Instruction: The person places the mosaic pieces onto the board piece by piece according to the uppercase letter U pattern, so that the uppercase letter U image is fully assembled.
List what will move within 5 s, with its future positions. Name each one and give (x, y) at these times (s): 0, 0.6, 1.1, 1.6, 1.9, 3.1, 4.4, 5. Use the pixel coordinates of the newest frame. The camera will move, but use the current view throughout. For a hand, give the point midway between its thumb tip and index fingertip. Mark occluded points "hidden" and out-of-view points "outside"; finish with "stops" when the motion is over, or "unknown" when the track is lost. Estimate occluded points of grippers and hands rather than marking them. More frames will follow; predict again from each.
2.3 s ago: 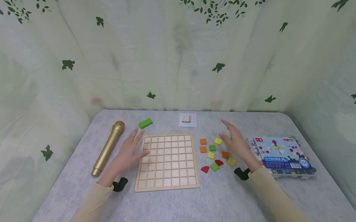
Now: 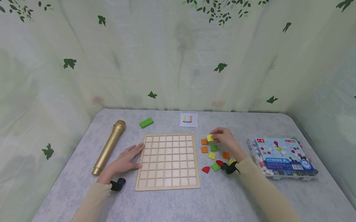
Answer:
yellow square tile: (210, 138) (171, 139) (157, 142) stops
right hand: (206, 135) (168, 137) (154, 140) (153, 141) (153, 141) (197, 136) (206, 155) (206, 156)

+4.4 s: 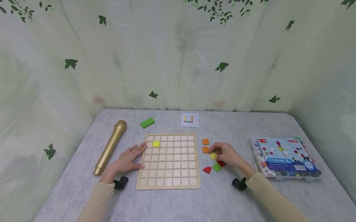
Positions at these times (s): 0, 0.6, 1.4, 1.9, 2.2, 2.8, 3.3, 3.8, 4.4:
yellow square tile: (214, 156) (214, 157) (186, 149) (166, 148) (158, 149) (155, 151) stops
right hand: (207, 155) (207, 156) (181, 147) (162, 146) (154, 147) (151, 148) (152, 148) (160, 146) (198, 146)

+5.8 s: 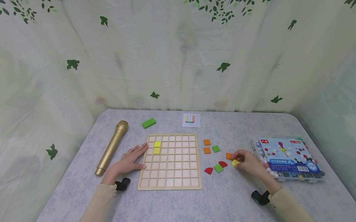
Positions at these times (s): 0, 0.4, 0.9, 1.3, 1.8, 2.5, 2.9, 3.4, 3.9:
yellow square tile: (235, 163) (234, 164) (218, 160) (199, 156) (176, 155) (156, 157) stops
right hand: (228, 162) (227, 162) (212, 157) (194, 153) (171, 152) (153, 154) (152, 155) (152, 155) (155, 153)

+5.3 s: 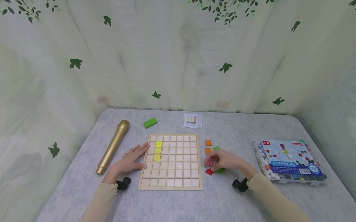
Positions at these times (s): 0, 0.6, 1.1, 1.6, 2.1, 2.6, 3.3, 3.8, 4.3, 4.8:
red quarter-circle tile: (210, 171) (209, 171) (206, 169) (189, 167) (172, 165) (160, 164) (157, 165) stops
right hand: (203, 168) (203, 172) (200, 168) (183, 166) (168, 163) (156, 162) (153, 163) (154, 162) (159, 160) (187, 144)

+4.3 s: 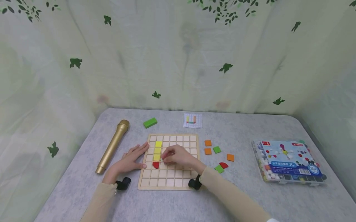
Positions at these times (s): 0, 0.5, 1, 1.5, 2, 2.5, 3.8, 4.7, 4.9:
green square tile: (217, 150) (217, 150) (217, 150) (217, 149) (217, 150) (214, 151) (163, 165) stops
right hand: (158, 160) (186, 144) (204, 143) (212, 146) (213, 149) (210, 148) (158, 161) (166, 158) (177, 156)

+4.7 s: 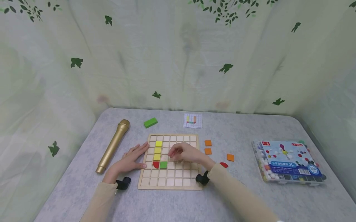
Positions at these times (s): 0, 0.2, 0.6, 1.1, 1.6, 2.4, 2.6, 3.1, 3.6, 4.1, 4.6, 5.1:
green square tile: (219, 169) (219, 169) (219, 169) (219, 169) (219, 169) (204, 164) (197, 163) (183, 162) (173, 162) (171, 165) stops
right hand: (166, 158) (177, 155) (200, 155) (211, 164) (213, 168) (197, 161) (190, 160) (177, 158) (168, 159) (167, 162) (174, 157) (205, 153)

